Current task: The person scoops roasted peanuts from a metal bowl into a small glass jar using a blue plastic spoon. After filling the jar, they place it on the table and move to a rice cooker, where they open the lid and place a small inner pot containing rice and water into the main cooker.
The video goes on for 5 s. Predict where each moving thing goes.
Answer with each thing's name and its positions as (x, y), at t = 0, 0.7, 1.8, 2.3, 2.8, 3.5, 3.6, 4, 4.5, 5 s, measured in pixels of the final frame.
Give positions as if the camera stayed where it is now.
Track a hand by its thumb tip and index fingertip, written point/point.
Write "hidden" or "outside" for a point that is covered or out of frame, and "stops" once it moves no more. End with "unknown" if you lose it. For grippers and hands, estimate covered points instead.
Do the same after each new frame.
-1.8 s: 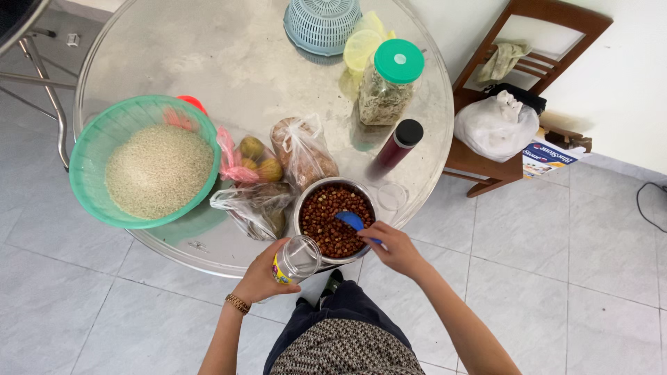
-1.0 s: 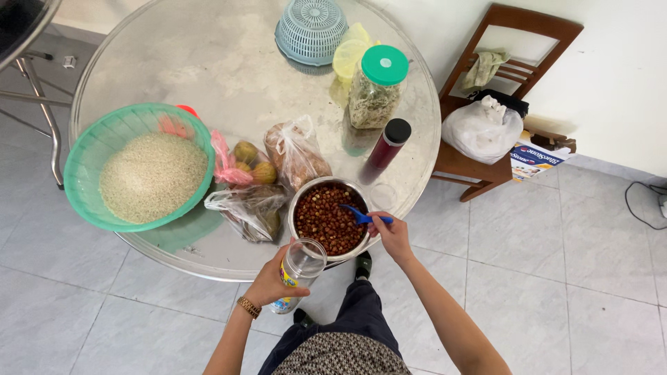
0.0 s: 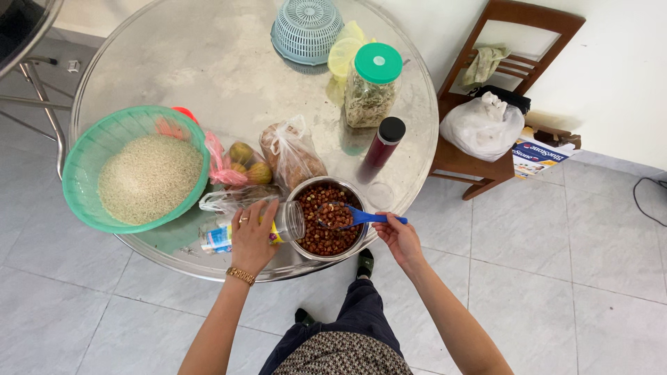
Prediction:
small clear jar with yellow and blue label: (261, 229) (292, 222) (262, 257) (269, 257) (257, 241) (288, 233) (287, 234) (266, 246) (262, 265) (271, 261)
blue plastic spoon: (363, 217) (341, 217) (352, 217) (359, 219) (362, 219) (325, 234) (321, 244) (351, 216) (356, 219) (350, 227)
left hand: (277, 244)/(276, 202) (310, 237)/(302, 194) (280, 270)/(264, 233) (283, 271)/(268, 234) (276, 254)/(269, 214) (305, 250)/(293, 207) (303, 248)/(286, 208) (280, 260)/(257, 225) (275, 277)/(267, 242) (284, 276)/(273, 239)
right hand: (391, 214)/(380, 215) (347, 220)/(339, 211) (352, 232)/(350, 223) (378, 215)/(370, 216) (390, 215)/(381, 216) (330, 243)/(320, 233) (327, 257)/(317, 246) (366, 226)/(360, 217) (357, 227)/(356, 222) (368, 226)/(360, 225)

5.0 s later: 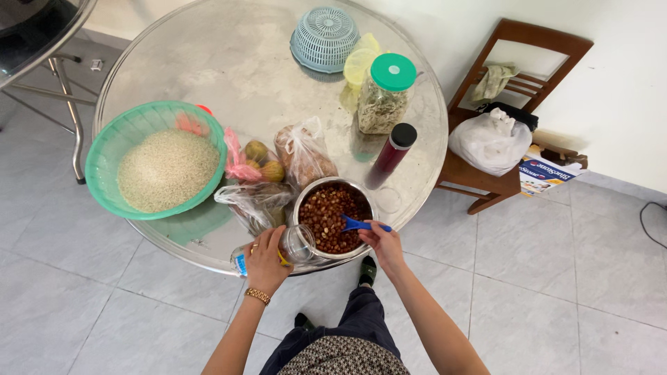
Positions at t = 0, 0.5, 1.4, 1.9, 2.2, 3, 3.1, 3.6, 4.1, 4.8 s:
small clear jar with yellow and blue label: (279, 249) (272, 236) (288, 228) (276, 247) (279, 246) (278, 240) (282, 238) (278, 231) (298, 224) (274, 248)
blue plastic spoon: (357, 224) (368, 219) (327, 224) (358, 206) (348, 205) (360, 215) (362, 217) (367, 211) (332, 219) (357, 218)
left hand: (291, 266)/(283, 228) (288, 250)/(278, 213) (300, 243)/(278, 206) (293, 261)/(270, 224) (286, 265)/(269, 228) (290, 255)/(275, 219) (290, 256)/(277, 218) (290, 241)/(280, 207) (309, 241)/(294, 202) (284, 265)/(275, 229)
right hand: (375, 224)/(367, 223) (396, 219)/(386, 219) (352, 243)/(343, 233) (371, 220)/(365, 209) (359, 220)/(353, 210) (378, 211)/(372, 213) (383, 215)/(375, 215) (395, 206)/(384, 209) (338, 226)/(331, 218) (358, 232)/(356, 223)

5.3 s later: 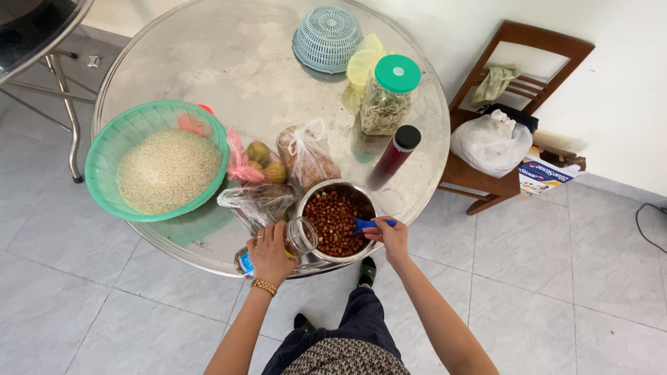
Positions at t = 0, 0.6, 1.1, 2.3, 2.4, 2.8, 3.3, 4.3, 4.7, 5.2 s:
small clear jar with yellow and blue label: (283, 245) (289, 243) (298, 237) (285, 251) (285, 254) (290, 245) (292, 241) (305, 242) (293, 249) (282, 257)
blue plastic spoon: (366, 224) (369, 227) (375, 221) (363, 222) (362, 221) (357, 230) (357, 230) (350, 228) (318, 250) (370, 221)
left hand: (297, 259)/(283, 224) (298, 259)/(287, 222) (307, 250)/(300, 212) (291, 270)/(273, 234) (290, 274)/(273, 236) (297, 262)/(280, 227) (299, 261)/(281, 224) (309, 259)/(297, 222) (305, 265)/(279, 230) (303, 268)/(275, 237)
right hand: (378, 219)/(373, 221) (395, 227)/(387, 228) (409, 216)/(397, 218) (368, 238)/(366, 230) (369, 236)/(367, 228) (370, 227)/(364, 229) (378, 230)/(368, 230) (374, 221)/(365, 223) (338, 271)/(327, 258) (387, 222)/(379, 217)

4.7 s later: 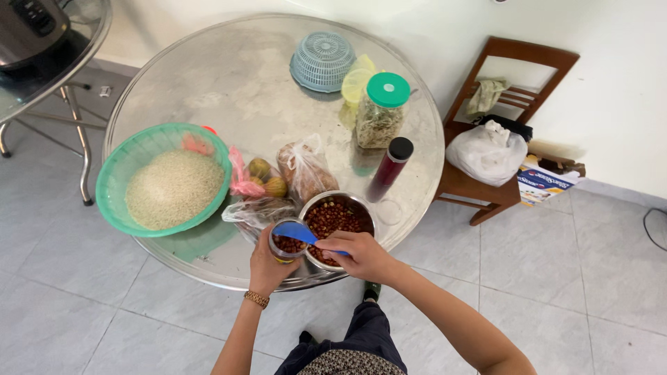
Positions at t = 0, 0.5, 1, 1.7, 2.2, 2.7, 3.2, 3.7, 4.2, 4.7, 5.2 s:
small clear jar with yellow and blue label: (288, 241) (278, 249) (290, 224) (284, 225) (284, 225) (284, 225) (287, 232) (308, 221) (331, 225) (297, 238) (283, 249)
blue plastic spoon: (310, 237) (360, 213) (370, 208) (364, 223) (351, 223) (361, 222) (374, 223) (386, 215) (359, 221) (352, 216) (381, 219)
metal bowl of roasted peanuts: (338, 230) (338, 230) (338, 230) (341, 215) (344, 211) (337, 217) (349, 234) stops
left hand: (300, 258)/(275, 226) (299, 262)/(272, 234) (309, 239)/(282, 212) (334, 255)/(320, 245) (332, 244)/(311, 222) (324, 250)/(308, 237) (309, 247)/(269, 222) (308, 235)/(295, 205) (329, 245)/(313, 211) (314, 251)/(285, 226) (306, 261)/(275, 240)
right hand: (329, 256)/(318, 244) (376, 213)/(369, 209) (375, 221)/(374, 215) (378, 218)/(374, 220) (369, 224)/(360, 224) (386, 225)/(377, 225) (400, 226)/(392, 227) (420, 211)/(407, 213) (363, 226)/(356, 224) (383, 224)/(374, 216) (389, 235)/(386, 224)

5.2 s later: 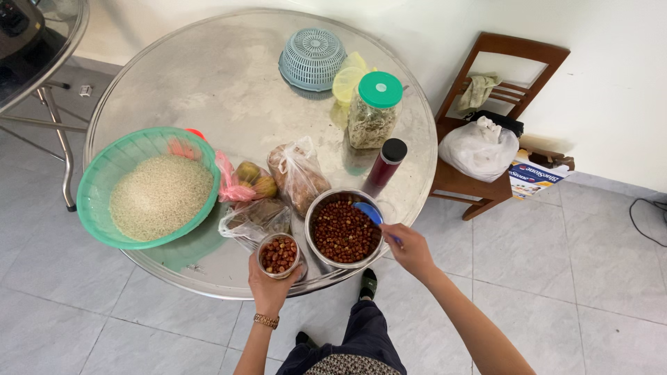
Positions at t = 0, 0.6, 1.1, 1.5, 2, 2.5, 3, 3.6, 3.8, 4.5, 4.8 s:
small clear jar with yellow and blue label: (278, 257) (296, 249) (302, 243) (307, 239) (322, 239) (339, 243) (353, 254) (343, 252) (324, 254) (295, 264) (295, 257)
blue plastic spoon: (376, 220) (371, 228) (359, 230) (371, 230) (386, 219) (374, 230) (398, 245) (404, 232) (410, 203) (370, 242) (353, 239)
left hand: (302, 266)/(270, 247) (313, 263)/(288, 240) (318, 261)/(292, 231) (314, 259)/(290, 228) (323, 256)/(307, 222) (340, 263)/(316, 227) (364, 268)/(334, 231) (355, 266)/(328, 229) (339, 268)/(308, 231) (317, 277)/(284, 250) (314, 273)/(285, 247)
right hand: (385, 236)/(381, 225) (383, 229)/(378, 228) (380, 229)/(372, 229) (397, 231)/(389, 233) (424, 211)/(412, 214) (384, 228)/(378, 228) (403, 254)/(397, 246) (433, 247)/(425, 236) (450, 205)/(437, 202) (377, 248)/(376, 245) (365, 237)/(360, 237)

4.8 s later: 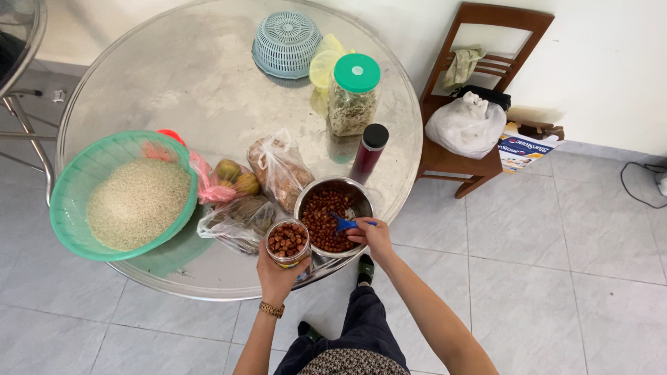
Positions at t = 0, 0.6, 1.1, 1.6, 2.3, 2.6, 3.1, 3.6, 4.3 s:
small clear jar with yellow and blue label: (288, 244) (295, 245) (319, 241) (341, 234) (350, 229) (355, 229) (351, 238) (352, 230) (336, 235)
blue plastic spoon: (349, 224) (370, 219) (388, 212) (386, 206) (396, 198) (389, 201) (337, 213) (383, 211) (413, 192)
left hand: (310, 259)/(279, 236) (311, 258)/(280, 230) (328, 259)/(304, 223) (349, 257)/(324, 217) (360, 250)/(339, 212) (367, 250)/(346, 213) (366, 248)/(344, 213) (365, 250)/(339, 210) (354, 256)/(324, 215)
right hand: (360, 221)/(355, 221) (400, 219)/(390, 220) (425, 200)/(412, 204) (401, 188)/(395, 195) (404, 184)/(401, 191) (385, 192)/(385, 201) (335, 215)/(342, 215) (382, 221)/(382, 217) (455, 180)/(443, 183)

